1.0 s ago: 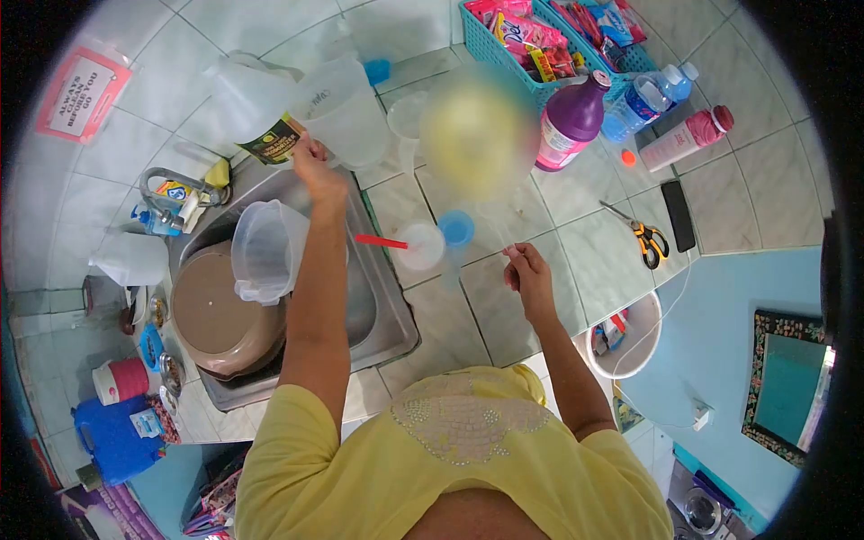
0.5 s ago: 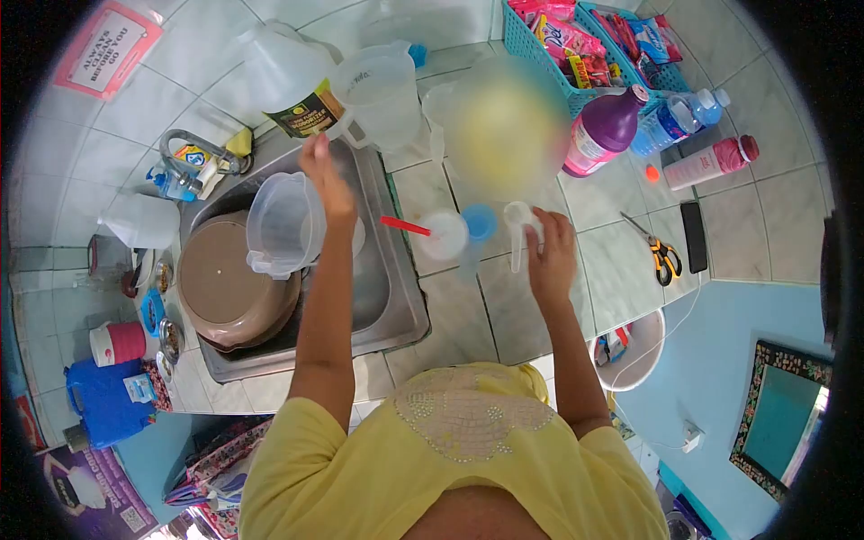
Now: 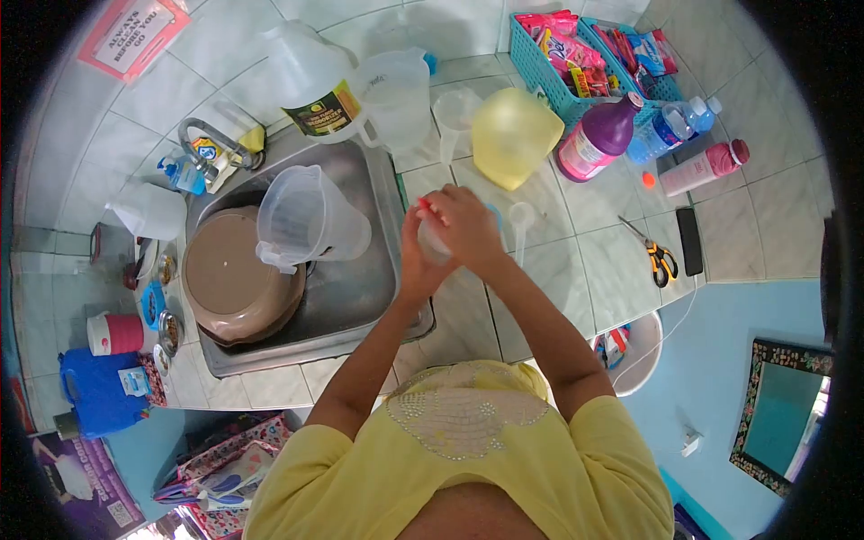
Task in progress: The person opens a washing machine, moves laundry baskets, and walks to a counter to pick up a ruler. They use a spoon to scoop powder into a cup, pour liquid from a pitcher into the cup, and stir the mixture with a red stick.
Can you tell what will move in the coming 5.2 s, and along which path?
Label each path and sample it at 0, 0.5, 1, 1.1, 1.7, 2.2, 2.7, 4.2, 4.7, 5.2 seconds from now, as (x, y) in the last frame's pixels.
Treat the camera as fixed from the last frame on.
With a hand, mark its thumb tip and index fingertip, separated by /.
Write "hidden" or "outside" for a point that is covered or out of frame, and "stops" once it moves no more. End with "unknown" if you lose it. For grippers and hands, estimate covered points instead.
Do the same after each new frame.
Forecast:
small translucent plastic cup: (433, 239) (438, 235) (415, 291) (425, 307) (506, 341) (550, 314) (558, 309) (558, 470) (581, 516) (589, 529)
red stirring stick: (425, 207) (450, 227) (436, 305) (448, 316) (540, 340) (580, 319) (588, 308) (575, 481) (596, 531) (598, 539)
left hand: (463, 257)/(421, 209) (461, 252)/(427, 212) (443, 311)/(404, 270) (450, 327)/(413, 286) (519, 363)/(503, 320) (560, 334)/(549, 292) (564, 333)/(562, 286) (555, 487)/(575, 465) (572, 532)/(594, 508) (576, 539)/(604, 526)
right hand: (422, 220)/(428, 204) (459, 232)/(453, 222) (452, 315)/(445, 304) (468, 335)/(459, 324) (568, 360)/(566, 348) (601, 335)/(600, 325) (598, 323)/(600, 314) (574, 505)/(581, 501) outside outside

